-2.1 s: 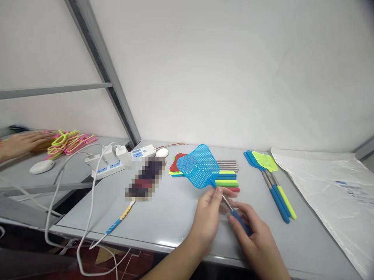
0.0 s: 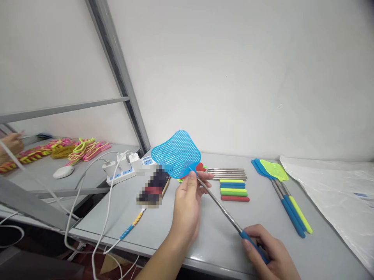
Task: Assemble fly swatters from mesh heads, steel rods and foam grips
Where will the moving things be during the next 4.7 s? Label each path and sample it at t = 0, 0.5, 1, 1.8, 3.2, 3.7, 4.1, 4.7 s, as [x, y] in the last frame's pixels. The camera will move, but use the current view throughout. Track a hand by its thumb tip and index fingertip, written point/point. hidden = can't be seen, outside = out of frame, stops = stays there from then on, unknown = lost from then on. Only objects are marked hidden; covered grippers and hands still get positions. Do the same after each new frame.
blue fly swatter: [209, 193] [201, 190] [202, 186] [192, 183] [225, 191] [203, 181] [211, 186] [203, 178]
left hand: [193, 172]/[206, 175] [182, 165]/[191, 171] [197, 172]/[207, 179] [182, 162]/[187, 163] [198, 175]/[211, 178] [171, 162]/[182, 166] [205, 176]/[219, 185] [185, 162]/[194, 167]
right hand: [243, 238]/[241, 240] [238, 246]/[235, 253] [238, 247]/[235, 252] [232, 230]/[234, 245] [291, 227]/[291, 220] [302, 227]/[298, 218] [318, 238]/[312, 227] [330, 238]/[322, 225]

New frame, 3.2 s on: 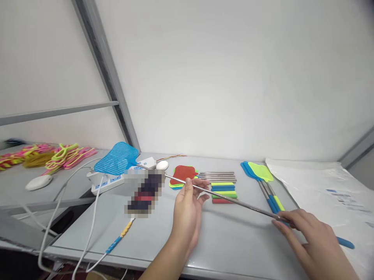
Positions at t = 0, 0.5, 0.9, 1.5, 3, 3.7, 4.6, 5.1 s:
blue fly swatter: [216, 194] [195, 186] [202, 190] [195, 183] [229, 187] [225, 182] [212, 175] [208, 177]
left hand: [190, 179]/[203, 183] [163, 168]/[174, 171] [197, 181]/[210, 189] [177, 168]/[186, 172] [159, 162]/[165, 161] [171, 162]/[174, 159] [172, 161]/[176, 159] [202, 174]/[205, 170]
right hand: [276, 225]/[276, 219] [285, 224]/[282, 216] [298, 233]/[293, 223] [307, 232]/[301, 221] [341, 235]/[358, 220] [361, 228]/[370, 222] [339, 220]/[340, 212] [311, 218]/[311, 210]

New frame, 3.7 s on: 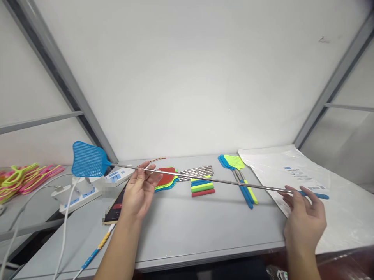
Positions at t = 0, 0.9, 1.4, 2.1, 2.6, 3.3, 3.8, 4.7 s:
blue fly swatter: [196, 177] [191, 174] [186, 178] [181, 181] [181, 161] [206, 159] [197, 163] [169, 206]
left hand: [143, 167]/[147, 164] [146, 166]/[150, 164] [173, 174]/[178, 170] [198, 185]/[202, 180] [207, 187]/[210, 185] [212, 177]/[217, 187] [202, 179]/[211, 180] [160, 183]/[166, 180]
right hand: [295, 193]/[302, 188] [283, 191]/[285, 184] [266, 194]/[267, 187] [245, 199]/[245, 193] [212, 202]/[211, 200] [216, 203]/[213, 211] [214, 206]/[208, 206] [205, 228]/[204, 228]

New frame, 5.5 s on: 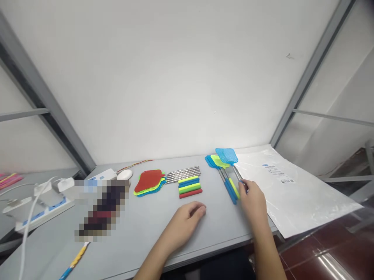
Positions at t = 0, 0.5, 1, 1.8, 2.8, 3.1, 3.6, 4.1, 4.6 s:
blue fly swatter: [236, 170] [227, 174] stops
red mesh swatter head: [148, 181] [148, 181] [148, 181] hidden [154, 224] [151, 225] [154, 206] stops
telescopic steel rod: hidden hidden hidden hidden [184, 171] [183, 170] [199, 159] [201, 171] [196, 177]
left hand: [204, 208]/[208, 212] [191, 205]/[195, 204] [159, 184]/[160, 184] [163, 177]/[164, 178] [183, 224]/[182, 219] [180, 225]/[178, 218] [181, 202]/[176, 201] [181, 201]/[182, 200] [191, 185]/[191, 187]
right hand: [240, 184]/[239, 182] [232, 177]/[232, 178] [230, 182]/[232, 183] [226, 183]/[232, 179] [184, 171]/[184, 173] [185, 170]/[185, 171] [198, 161]/[197, 160] [200, 171]/[199, 172] [195, 179]/[193, 178]

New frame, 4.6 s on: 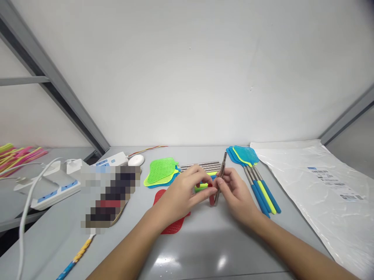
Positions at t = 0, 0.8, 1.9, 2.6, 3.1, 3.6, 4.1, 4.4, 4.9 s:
telescopic steel rod: [221, 176] [231, 157] [221, 171] [223, 173] [226, 178] [224, 186] [246, 170] [236, 168] [233, 171]
red foam grip: [211, 196] hidden hidden hidden [217, 192] [218, 198] [228, 187] [225, 188] [228, 191]
left hand: [214, 189]/[213, 190] [222, 197]/[219, 196] [219, 191]/[219, 196] [219, 194]/[217, 197] [220, 196]/[223, 186] [220, 202]/[224, 196] [227, 212]/[213, 210] [220, 205]/[209, 215] [226, 213]/[213, 223]
right hand: [219, 180]/[216, 177] [226, 165]/[223, 160] [220, 175]/[217, 174] [222, 171]/[220, 177] [224, 179]/[223, 186] [225, 186]/[217, 190] [254, 159]/[248, 161] [246, 153]/[239, 157] [237, 155]/[232, 161]

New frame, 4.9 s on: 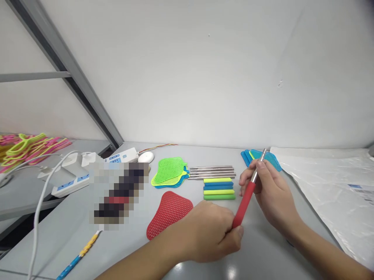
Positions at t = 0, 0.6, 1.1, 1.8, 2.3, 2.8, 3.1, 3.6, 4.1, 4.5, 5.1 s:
telescopic steel rod: [252, 182] [247, 185] [244, 199] [248, 218] [236, 212] [226, 209] [218, 213] [212, 211] [214, 212] [218, 213] [236, 188]
red foam grip: [244, 205] [230, 201] [213, 204] [209, 208] [199, 202] [202, 201] [190, 202] [187, 198] [193, 201] [200, 204] [216, 183]
left hand: [241, 232]/[224, 241] [203, 189]/[222, 180] [179, 163]/[209, 174] [175, 161]/[208, 173] [189, 157]/[207, 176] [208, 181]/[199, 193] [175, 146]/[201, 171] [162, 144]/[199, 168] [173, 152]/[205, 181] [182, 157]/[208, 190] [199, 174]/[194, 186]
right hand: [259, 163]/[250, 170] [255, 166]/[250, 176] [249, 185]/[235, 199] [243, 214]/[231, 226] [230, 211]/[216, 208] [221, 211]/[223, 217] [218, 214]/[225, 231] [215, 212]/[221, 230] [215, 213]/[223, 230] [216, 212]/[223, 230] [234, 187]/[236, 203]

